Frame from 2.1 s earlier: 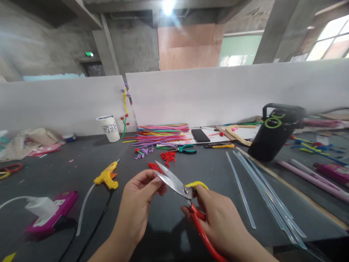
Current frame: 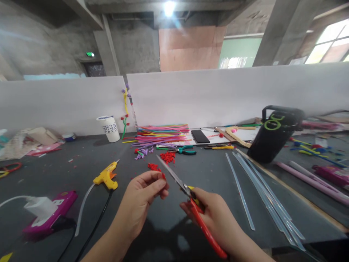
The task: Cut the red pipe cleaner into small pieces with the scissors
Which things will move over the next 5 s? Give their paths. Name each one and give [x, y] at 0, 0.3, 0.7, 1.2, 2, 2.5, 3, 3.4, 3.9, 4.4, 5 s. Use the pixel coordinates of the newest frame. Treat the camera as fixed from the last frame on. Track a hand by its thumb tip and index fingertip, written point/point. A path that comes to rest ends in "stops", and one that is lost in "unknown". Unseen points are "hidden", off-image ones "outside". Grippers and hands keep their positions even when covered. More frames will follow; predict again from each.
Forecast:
scissors with red and yellow handles: [188, 193] [195, 177] [191, 185] [189, 186] [188, 197] [188, 197] [187, 198] [187, 199] [188, 199] [188, 198] [199, 187]
small red pipe cleaner piece: [164, 178] [183, 196] [184, 200] [184, 203] [164, 180] [164, 179] [163, 178] [163, 177] [163, 178] [162, 177] [177, 190]
left hand: [167, 181]/[167, 181] [184, 201]/[184, 204] [182, 193]/[186, 202] [183, 205]/[185, 207] [165, 185]/[166, 182] [166, 184]/[168, 181] [167, 184]/[168, 182] [166, 183]/[168, 181] [165, 184]/[167, 181] [165, 183]/[166, 182] [179, 194]/[179, 198]
right hand: [183, 203]/[192, 210] [185, 190]/[185, 194] [189, 201]/[190, 201] [187, 200]/[190, 202] [187, 212]/[196, 211] [188, 209]/[196, 209] [187, 210]/[194, 210] [186, 212]/[194, 213] [186, 212]/[195, 212] [187, 211]/[195, 211] [190, 198]/[193, 203]

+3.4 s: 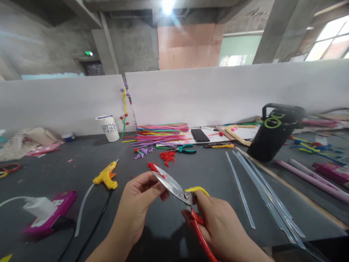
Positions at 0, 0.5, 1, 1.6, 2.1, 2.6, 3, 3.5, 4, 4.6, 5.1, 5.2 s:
scissors with red and yellow handles: [188, 198] [188, 198] [188, 197] [199, 186] [195, 180] [194, 180] [196, 179] [195, 179] [195, 178] [195, 175] [193, 171] [193, 171]
small red pipe cleaner piece: [163, 177] [163, 177] [162, 176] [177, 190] [186, 200] [186, 202] [183, 194] [182, 192] [186, 200] [171, 186] hidden hidden
left hand: [166, 183]/[167, 181] [164, 184]/[166, 180] [165, 183]/[166, 181] [179, 193]/[179, 198] [186, 199]/[190, 207] [186, 198]/[187, 206] [185, 199]/[183, 203] [183, 195]/[181, 200] [186, 202]/[188, 206] [172, 188]/[170, 192] [155, 165]/[154, 160] [154, 164]/[154, 159]
right hand: [186, 211]/[194, 212] [186, 212]/[195, 211] [187, 210]/[195, 210] [190, 197]/[193, 202] [188, 197]/[191, 202] [189, 196]/[192, 200] [188, 193]/[188, 198] [186, 194]/[186, 196] [189, 195]/[190, 199] [187, 187]/[189, 192] [191, 184]/[193, 186] [192, 184]/[194, 186]

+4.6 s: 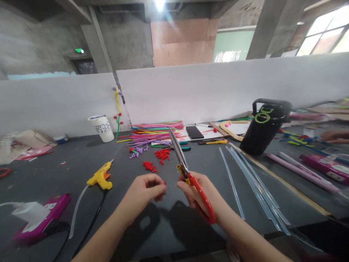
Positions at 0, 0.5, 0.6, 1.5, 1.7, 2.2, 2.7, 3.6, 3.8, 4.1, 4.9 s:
scissors with red and yellow handles: [187, 172] [186, 168] [186, 168] [186, 167] [187, 165] [189, 168] [185, 174] [192, 172] [192, 174] [182, 183] [178, 188]
small red pipe cleaner piece: hidden hidden hidden [164, 158] [170, 166] [180, 186] [180, 193] [144, 160] [141, 161] [147, 166] [156, 176]
left hand: [164, 186]/[163, 190] [149, 164]/[149, 159] [149, 163]/[149, 158] [168, 160]/[168, 158] [170, 167]/[170, 166] [179, 188]/[176, 180] [181, 193]/[181, 194] [146, 164]/[143, 160] [143, 165]/[141, 161] [148, 171]/[147, 168] [156, 185]/[157, 180]
right hand: [179, 184]/[182, 189] [184, 181]/[186, 183] [185, 181]/[187, 183] [183, 179]/[186, 182] [181, 176]/[185, 181] [182, 181]/[184, 186] [181, 189]/[184, 191] [192, 183]/[199, 181] [195, 187]/[197, 181] [183, 199]/[188, 191] [179, 203]/[187, 193]

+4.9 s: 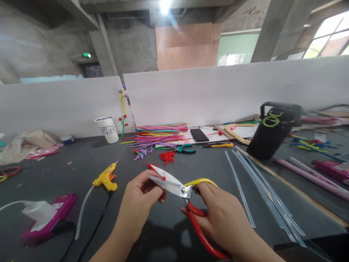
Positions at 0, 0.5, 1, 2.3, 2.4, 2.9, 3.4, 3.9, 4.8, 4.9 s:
scissors with red and yellow handles: [185, 191] [185, 193] [187, 196] [187, 199] [187, 199] [187, 199] [186, 199] [196, 190] [194, 191] [193, 191]
small red pipe cleaner piece: [164, 178] [164, 179] [161, 178] [159, 179] [159, 179] [159, 179] [158, 179] [168, 185] [184, 206] [185, 205]
left hand: [163, 187]/[164, 183] [166, 186]/[167, 184] [162, 182]/[161, 181] [161, 183]/[159, 183] [161, 184]/[159, 183] [161, 184]/[158, 184] [161, 184]/[158, 184] [172, 190]/[169, 188] [186, 209]/[185, 207] [186, 208]/[185, 206]
right hand: [186, 207]/[194, 197] [185, 213]/[190, 199] [183, 214]/[193, 204] [182, 215]/[195, 207] [182, 215]/[194, 207] [182, 217]/[195, 210] [183, 215]/[198, 210] [190, 201]/[195, 208] [191, 204]/[193, 208] [192, 206]/[193, 207]

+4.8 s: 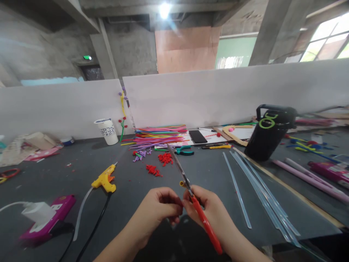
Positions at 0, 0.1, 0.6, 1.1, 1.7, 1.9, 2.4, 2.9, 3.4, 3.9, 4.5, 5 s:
scissors with red and yellow handles: [190, 191] [190, 192] [187, 191] [188, 190] [187, 195] [186, 197] [185, 197] [185, 197] [188, 195] [194, 180] [190, 188] [187, 198]
small red pipe cleaner piece: [181, 207] [181, 205] hidden hidden [164, 185] [162, 181] [160, 180] [160, 181] [160, 181] [185, 204] [185, 209] [163, 182]
left hand: [182, 210]/[182, 207] [182, 208]/[182, 207] [179, 207]/[187, 211] [179, 207]/[185, 210] [164, 184]/[163, 186] [163, 185]/[163, 186] [162, 186]/[162, 188] [161, 185]/[161, 186] [162, 185]/[162, 185] [189, 209]/[188, 213] [185, 210]/[187, 212] [164, 187]/[165, 187]
right hand: [188, 205]/[189, 208] [189, 206]/[189, 208] [190, 206]/[188, 207] [190, 205]/[189, 205] [188, 208]/[194, 204] [187, 209]/[193, 207] [186, 210]/[192, 206] [186, 208]/[193, 207] [189, 204]/[198, 210] [185, 197]/[186, 201] [188, 203]/[191, 205] [186, 213]/[192, 208]

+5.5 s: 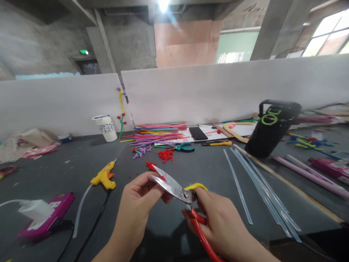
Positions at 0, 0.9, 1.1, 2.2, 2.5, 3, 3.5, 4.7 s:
scissors with red and yellow handles: [187, 196] [186, 196] [192, 193] [198, 182] [193, 184] [190, 192] stops
small red pipe cleaner piece: [163, 179] [161, 179] [165, 180] [188, 204] [188, 204] [168, 181] [163, 178] [163, 177]
left hand: [165, 186]/[167, 184] [163, 184]/[165, 184] [167, 183]/[167, 184] [188, 211]/[189, 209] [189, 206]/[189, 207] [167, 183]/[168, 183] [164, 181]/[165, 182] [164, 180]/[165, 182]
right hand: [188, 209]/[194, 208] [189, 209]/[197, 211] [191, 202]/[199, 209] [189, 196]/[192, 198] [188, 198]/[190, 200] [190, 207]/[195, 201] [188, 205]/[195, 203] [188, 207]/[195, 204]

